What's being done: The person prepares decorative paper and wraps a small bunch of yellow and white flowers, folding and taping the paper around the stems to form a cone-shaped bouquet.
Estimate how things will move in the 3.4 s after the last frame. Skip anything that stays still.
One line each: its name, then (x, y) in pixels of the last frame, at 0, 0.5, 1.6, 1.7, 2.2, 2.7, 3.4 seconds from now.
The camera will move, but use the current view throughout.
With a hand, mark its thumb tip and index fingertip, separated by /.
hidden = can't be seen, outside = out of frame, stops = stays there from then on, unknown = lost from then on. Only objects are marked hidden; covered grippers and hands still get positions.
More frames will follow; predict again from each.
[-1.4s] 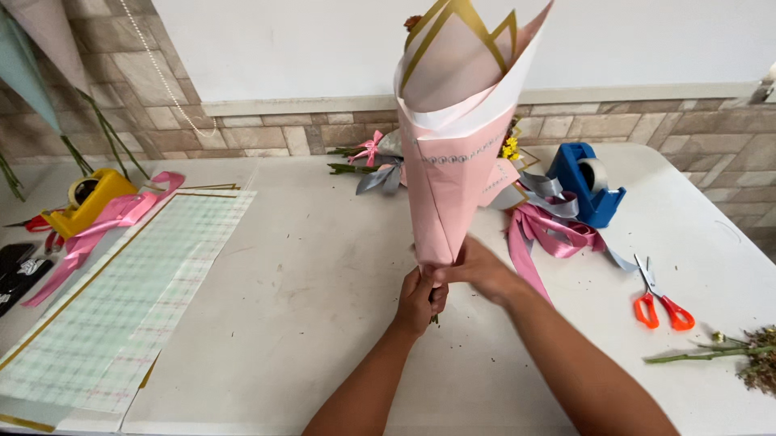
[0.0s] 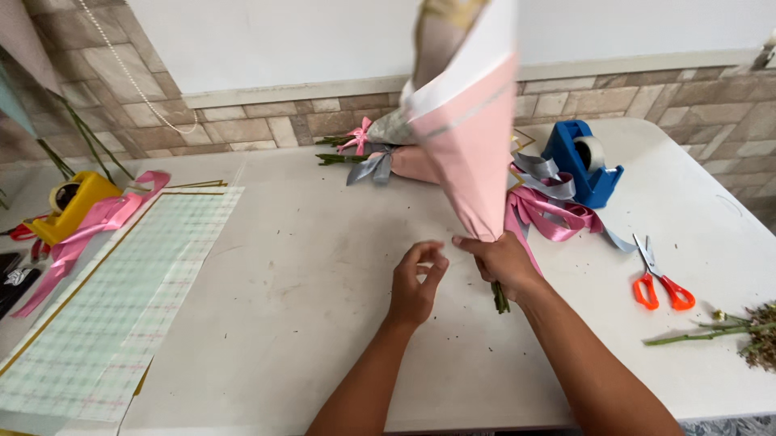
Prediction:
pink paper cone bouquet: (468, 143) (366, 182) (411, 158) (411, 158) (415, 160) (425, 216) (434, 226)
pink satin ribbon: (546, 217) (546, 217) (546, 217) (546, 217) (546, 217) (546, 217) (581, 221)
left hand: (444, 257)/(448, 257) (466, 255)/(458, 242) (460, 259)/(467, 254) (460, 254)/(468, 252) (452, 259)/(461, 263) (443, 272)/(449, 286) (451, 279)/(456, 294)
right hand: (460, 234)/(473, 248) (445, 272)/(445, 270) (442, 283)/(440, 259) (444, 281)/(442, 257) (439, 277)/(426, 272) (520, 255)/(509, 252) (574, 232)/(584, 239)

